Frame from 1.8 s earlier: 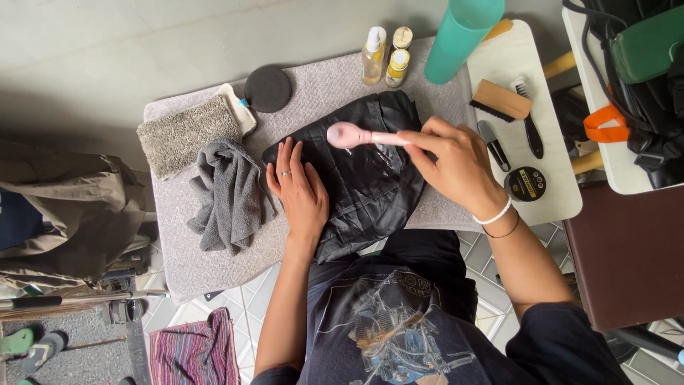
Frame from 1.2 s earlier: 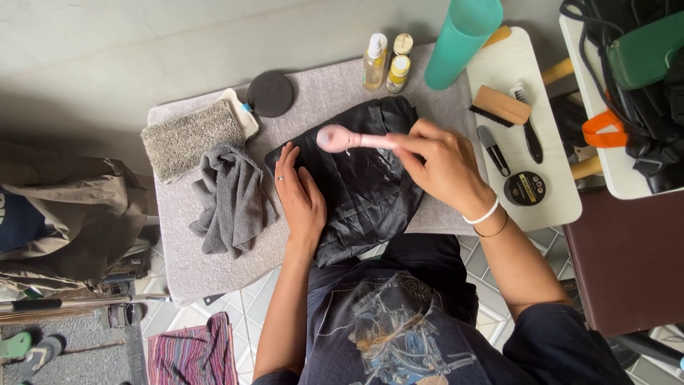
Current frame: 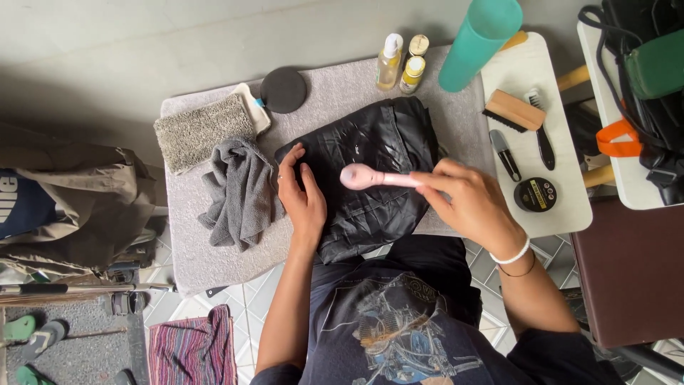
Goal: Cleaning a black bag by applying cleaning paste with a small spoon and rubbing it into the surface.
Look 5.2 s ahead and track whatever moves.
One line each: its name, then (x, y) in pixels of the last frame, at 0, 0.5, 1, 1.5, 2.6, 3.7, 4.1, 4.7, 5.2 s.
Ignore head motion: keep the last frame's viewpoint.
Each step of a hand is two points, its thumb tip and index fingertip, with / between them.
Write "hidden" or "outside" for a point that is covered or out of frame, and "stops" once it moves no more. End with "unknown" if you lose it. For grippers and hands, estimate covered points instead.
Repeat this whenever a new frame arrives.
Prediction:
pink long-handled brush: (393, 180) (411, 190) (433, 165) (411, 180) (376, 182) (363, 202) (373, 204) (389, 197) (377, 199)
left hand: (302, 165)/(305, 150) (308, 162)/(306, 151) (314, 163)/(309, 153) (314, 164)/(309, 154) (302, 193)/(298, 182) (291, 182)/(304, 180) stops
right hand: (425, 186)/(410, 180) (442, 196)/(429, 193) (469, 177)/(457, 169) (444, 184)/(429, 179) (410, 197)/(398, 182) (398, 207)/(381, 200) (408, 211)/(393, 204) (423, 206)/(408, 198) (414, 207)/(396, 201)

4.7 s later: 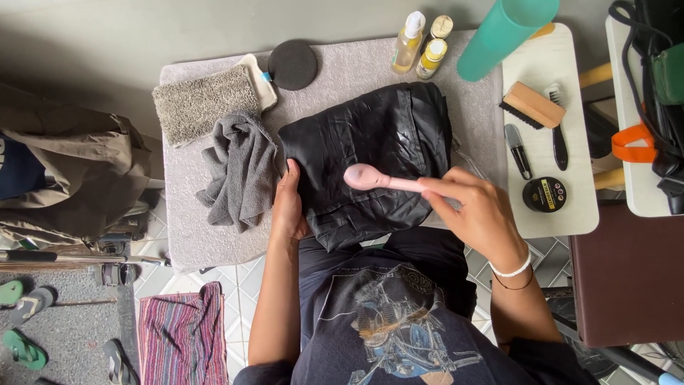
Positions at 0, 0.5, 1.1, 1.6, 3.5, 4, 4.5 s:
pink long-handled brush: (398, 184) (385, 185) (377, 177) (379, 165) hidden outside (584, 10)
left hand: (290, 160)/(304, 159) (291, 157)/(306, 157) (291, 157)/(306, 157) (297, 148)/(308, 156) (294, 162)/(309, 157) stops
right hand: (432, 194)/(417, 186) (422, 195)/(404, 188) (407, 192)/(395, 182) (407, 183)/(390, 172) unknown

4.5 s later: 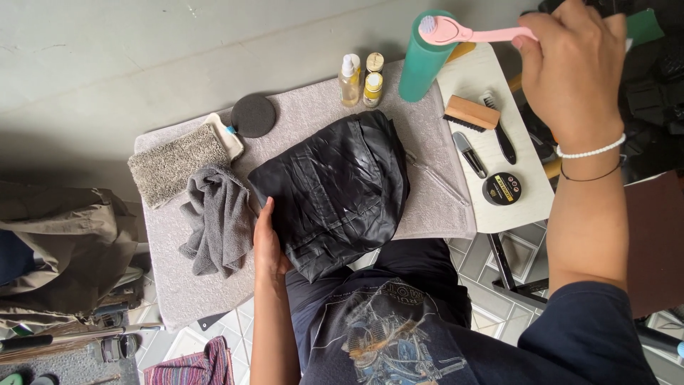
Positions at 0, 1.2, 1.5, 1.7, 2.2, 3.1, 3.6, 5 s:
pink long-handled brush: (486, 35) (488, 41) (486, 44) (486, 44) (372, 146) (308, 184) (307, 192) (316, 230)
left hand: (267, 202)/(283, 196) (268, 202)/(283, 197) (268, 202)/(284, 196) (269, 202)/(284, 196) (264, 198)/(280, 197) (242, 209)/(283, 192) (235, 213)/(277, 191) (220, 221)/(268, 190)
right hand: (525, 32)/(523, 26) (522, 50)/(517, 35) (523, 48)/(517, 37) (522, 49)/(519, 37) (404, 156)/(393, 147) (335, 186)/(321, 180) (335, 192)/(320, 187) (343, 222)/(328, 219)

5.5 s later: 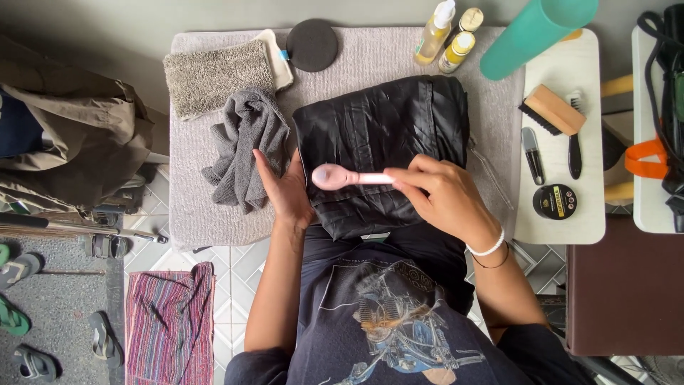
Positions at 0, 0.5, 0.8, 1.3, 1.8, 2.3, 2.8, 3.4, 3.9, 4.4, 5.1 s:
pink long-handled brush: (366, 178) (388, 174) (398, 178) (406, 166) (386, 174) (393, 142) (401, 135) (393, 113) (387, 116) (381, 107) (353, 98)
left hand: (253, 154)/(308, 132) (257, 153)/(312, 131) (258, 151)/(312, 130) (261, 149)/(312, 127) (264, 148)/(314, 125) (268, 144)/(316, 127) (271, 146)/(314, 129) (279, 147)/(311, 132) (308, 129)/(309, 124) (297, 123)/(282, 100) (274, 121)/(276, 104)
right hand: (398, 182)/(383, 175) (419, 179)/(407, 170) (430, 183)/(416, 174) (440, 173)/(427, 165) (418, 178)/(405, 172) (424, 156)/(409, 149) (436, 147)/(419, 137) (423, 126)/(410, 116) (421, 119)/(402, 118) (412, 114)/(396, 116) (378, 101)/(383, 113)

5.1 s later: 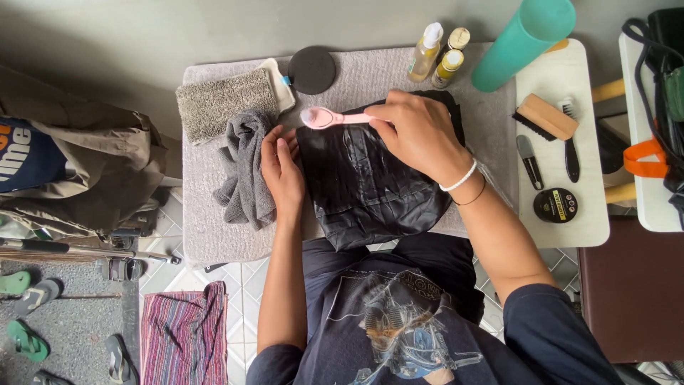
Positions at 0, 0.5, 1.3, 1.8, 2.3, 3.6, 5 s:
pink long-handled brush: (352, 119) (348, 120) (391, 148) (379, 174) (425, 143) (485, 159) (484, 165)
left hand: (279, 142)/(282, 126) (264, 140)/(277, 125) (287, 141)/(281, 126) (283, 138)/(284, 128) (284, 137)/(287, 129) (296, 143)/(293, 132) (335, 190)/(298, 168)
right hand: (375, 120)/(381, 132) (371, 122)/(366, 126) (421, 159)/(406, 149) (406, 185)/(395, 176) (454, 166)/(453, 153) (503, 182)/(498, 181) (499, 190)/(494, 189)

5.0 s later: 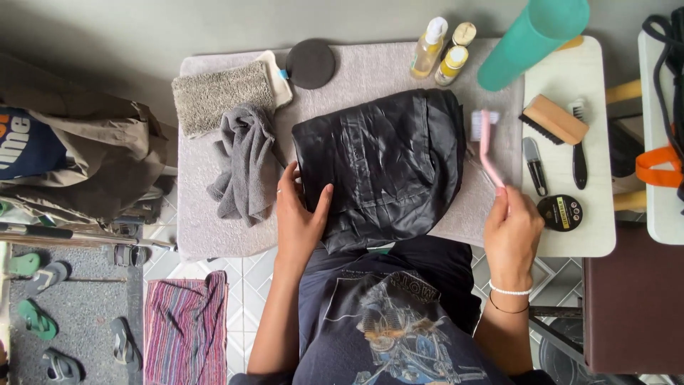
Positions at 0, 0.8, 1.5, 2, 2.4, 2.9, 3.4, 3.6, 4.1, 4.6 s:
pink long-handled brush: (487, 163) (487, 157) (524, 153) (574, 113) (606, 53) (597, 39) (588, 24) (583, 18) stops
clear plastic toothbrush: (482, 173) (482, 173) (482, 173) (482, 173) (482, 173) (482, 173) (482, 173) (482, 173) (491, 152) (364, 142)
left hand: (330, 187)/(293, 164) (295, 142)/(305, 140) (289, 146)/(289, 132) (289, 144)/(288, 131) (294, 144)/(294, 130) (288, 140)/(287, 127) (291, 140)/(290, 128) (293, 141)/(296, 136) (307, 148)/(305, 143) (309, 144)/(318, 144)
right hand: (501, 190)/(496, 188) (503, 185)/(499, 181) (525, 183)/(527, 173) (579, 153)/(602, 128) (652, 85)/(662, 62) unknown

